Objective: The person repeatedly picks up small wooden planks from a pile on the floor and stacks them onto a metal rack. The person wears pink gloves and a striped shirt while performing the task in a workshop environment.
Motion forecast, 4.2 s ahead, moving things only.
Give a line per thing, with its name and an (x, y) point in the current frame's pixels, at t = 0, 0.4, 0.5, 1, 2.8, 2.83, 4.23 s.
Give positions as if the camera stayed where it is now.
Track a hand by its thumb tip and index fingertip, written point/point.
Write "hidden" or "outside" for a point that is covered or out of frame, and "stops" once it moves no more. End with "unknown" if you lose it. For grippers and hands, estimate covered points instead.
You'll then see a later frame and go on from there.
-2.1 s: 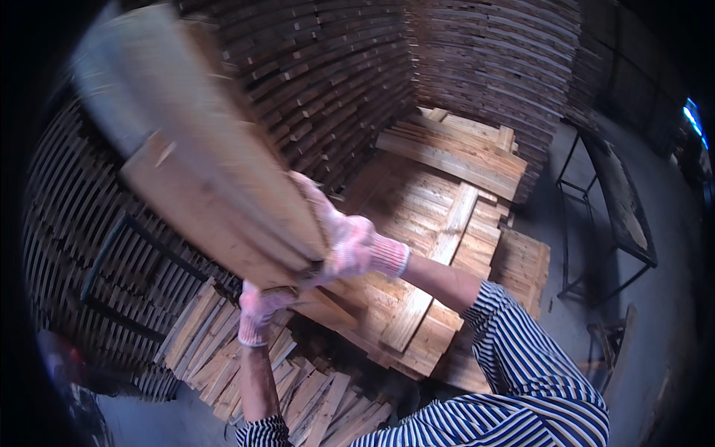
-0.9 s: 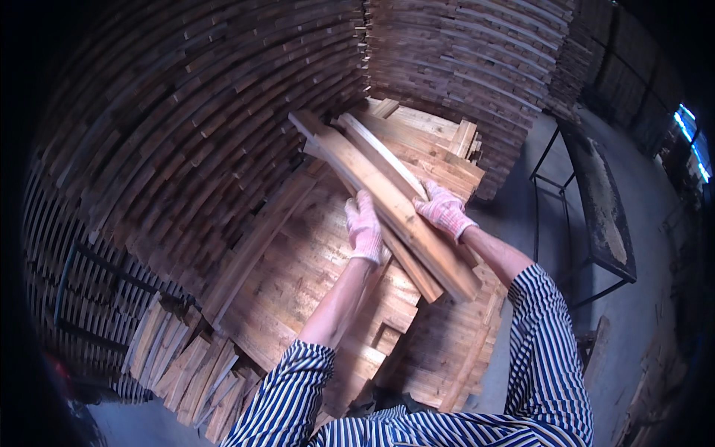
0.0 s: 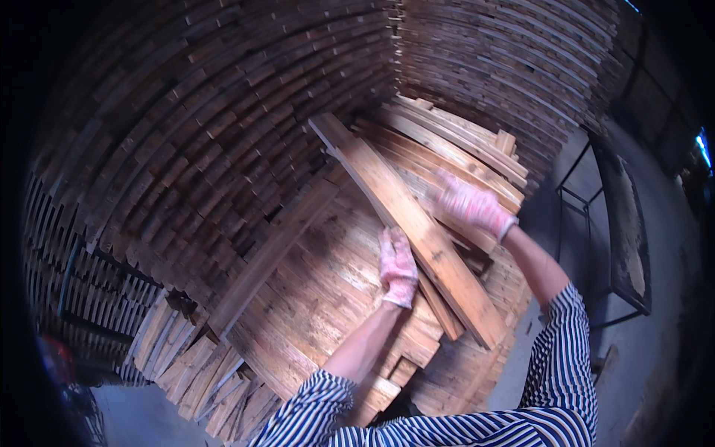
bundle of wooden planks: (404, 223) (444, 219) (453, 226) (433, 226) (435, 172) stops
long pale wooden plank: hidden (411, 221) (401, 227) (424, 247) stops
left hand: (401, 246)/(385, 227) (408, 205)/(394, 203) (402, 219)/(389, 218) (389, 232)/(367, 229) (258, 416)/(256, 415) (260, 422)/(262, 423) (208, 409)/(222, 397)
right hand: (426, 198)/(440, 172) (451, 240)/(462, 205) (464, 235)/(473, 202) (418, 254)/(440, 202) (254, 325)/(225, 293) (239, 344)/(210, 314) (252, 420)/(256, 409)

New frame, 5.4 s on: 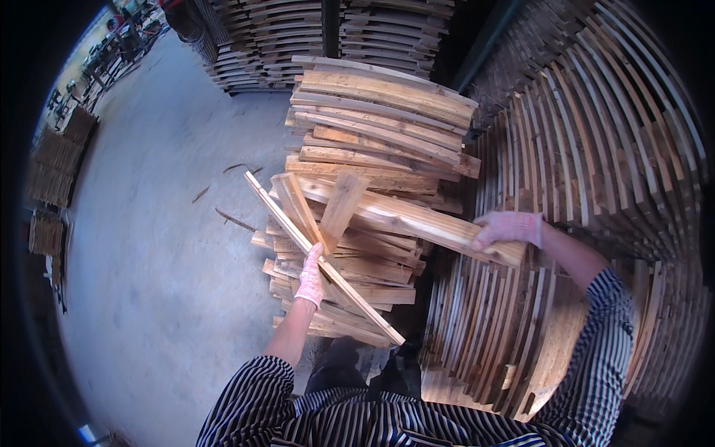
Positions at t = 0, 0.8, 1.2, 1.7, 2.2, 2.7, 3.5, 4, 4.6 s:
bundle of wooden planks: (322, 257) (495, 339) (581, 363) (582, 424) (596, 435) (580, 403) (627, 355) hidden hidden
narrow wooden plank: (402, 216) (503, 315) (621, 330) (550, 434) hidden hidden hidden hidden hidden
bundle of wooden planks: hidden hidden hidden hidden hidden hidden (376, 333) (312, 269) (288, 265)
left hand: (317, 244)/(322, 244) (470, 298)/(508, 289) (565, 397)/(579, 355) (593, 434)/(595, 423) outside/(582, 442) (576, 420)/(578, 405) (439, 389)/(431, 375) (334, 288)/(297, 289) (307, 279)/(300, 273)
right hand: (474, 249)/(475, 232) (510, 446)/(516, 412) (550, 430)/(590, 396) outside outside outside/(548, 432) (615, 365)/(627, 355) (449, 421)/(450, 402) (379, 225)/(387, 193)

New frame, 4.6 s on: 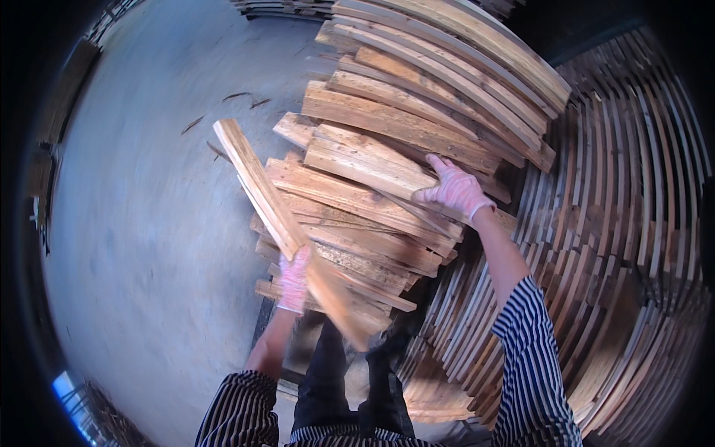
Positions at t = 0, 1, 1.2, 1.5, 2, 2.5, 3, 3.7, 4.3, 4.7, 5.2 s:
bundle of wooden planks: (285, 229) (340, 244) (347, 280) (356, 284) (657, 322) hidden (672, 359) (648, 349) stops
bundle of wooden planks: hidden hidden hidden hidden hidden hidden hidden (387, 217) (387, 217) (370, 216) (326, 250)
left hand: (307, 249)/(298, 238) (338, 259)/(360, 254) (321, 289)/(338, 278) (330, 298)/(338, 287) (495, 352)/(517, 288) (635, 339)/(658, 300) unknown
right hand: (417, 196)/(433, 156) (384, 279)/(398, 228) (373, 310)/(383, 262) (373, 334)/(398, 279) outside/(654, 361) (636, 411)/(665, 369) (668, 368)/(664, 363) (648, 366)/(658, 362) (482, 291)/(498, 281) (452, 226)/(448, 227) (350, 283)/(364, 258)

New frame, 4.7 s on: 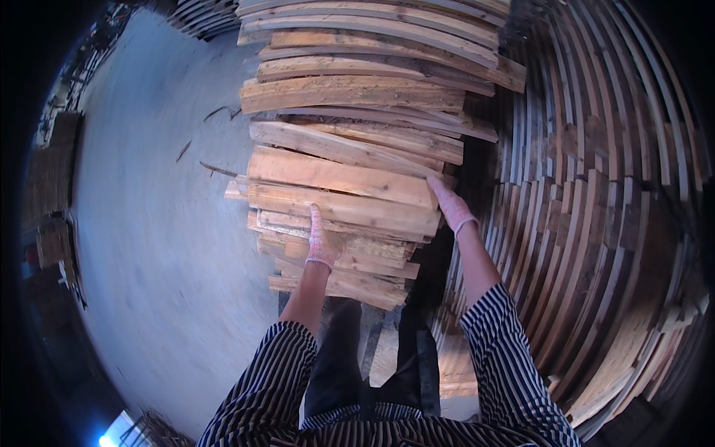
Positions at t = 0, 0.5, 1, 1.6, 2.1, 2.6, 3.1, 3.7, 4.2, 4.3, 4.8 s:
bundle of wooden planks: (341, 192) (308, 238) (328, 276) outside hidden hidden hidden hidden hidden (679, 326) (679, 326)
left hand: (311, 205)/(336, 209) (282, 253)/(309, 238) (299, 283)/(322, 275) (278, 146)/(328, 77) (672, 248)/(685, 205) unknown
right hand: (431, 180)/(435, 183) (334, 265)/(350, 236) (332, 290)/(332, 282) outside/(671, 329) unknown

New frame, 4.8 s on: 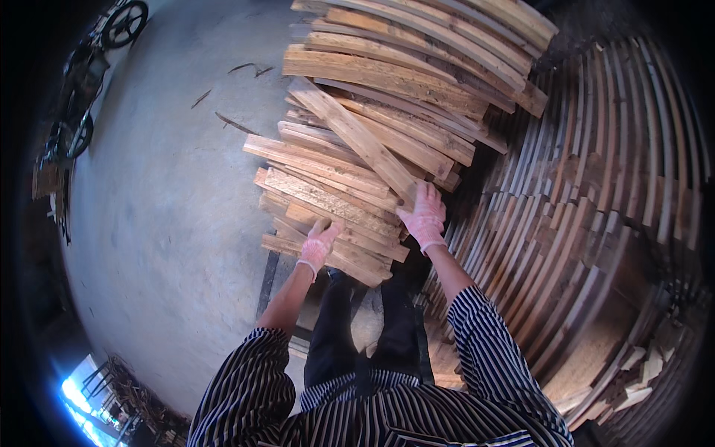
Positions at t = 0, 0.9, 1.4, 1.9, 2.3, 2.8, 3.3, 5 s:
bundle of wooden planks: (333, 196) (332, 184) (319, 197) (332, 224) (381, 238) hidden hidden hidden
left hand: (344, 222)/(337, 220) (336, 180)/(315, 181) (301, 211)/(320, 210) (327, 237)/(340, 233) (363, 299)/(384, 276) (646, 365)/(679, 314) (643, 405)/(658, 371) (354, 212)/(353, 212)
right hand: (403, 212)/(424, 183) (417, 186)/(429, 182) (364, 232)/(376, 222) (330, 232)/(355, 212) (377, 315)/(429, 229) unknown

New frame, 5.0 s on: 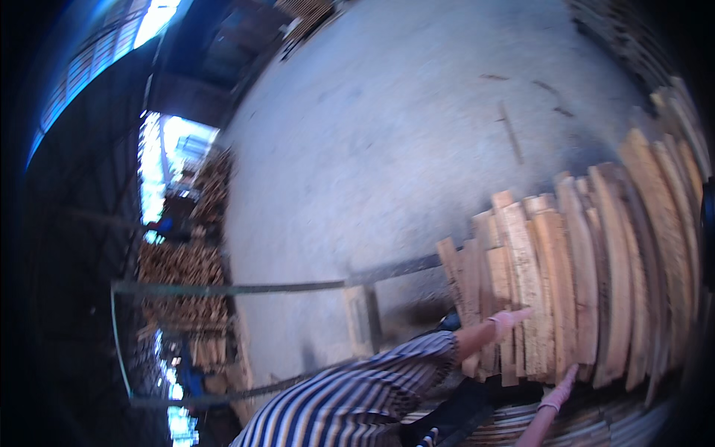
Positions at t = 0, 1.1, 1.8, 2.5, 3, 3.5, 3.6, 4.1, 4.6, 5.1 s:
bundle of rough wooden planks: (536, 291) (453, 298) outside hidden hidden hidden hidden hidden hidden hidden
bundle of wooden planks: hidden hidden hidden hidden hidden (491, 323) (491, 323) (491, 323) (483, 301) (471, 298)
left hand: (526, 316)/(522, 312) (489, 313)/(503, 314) (479, 421)/(525, 363) unknown
right hand: (576, 365)/(570, 365) (518, 342)/(509, 344) (525, 390)/(541, 369) unknown

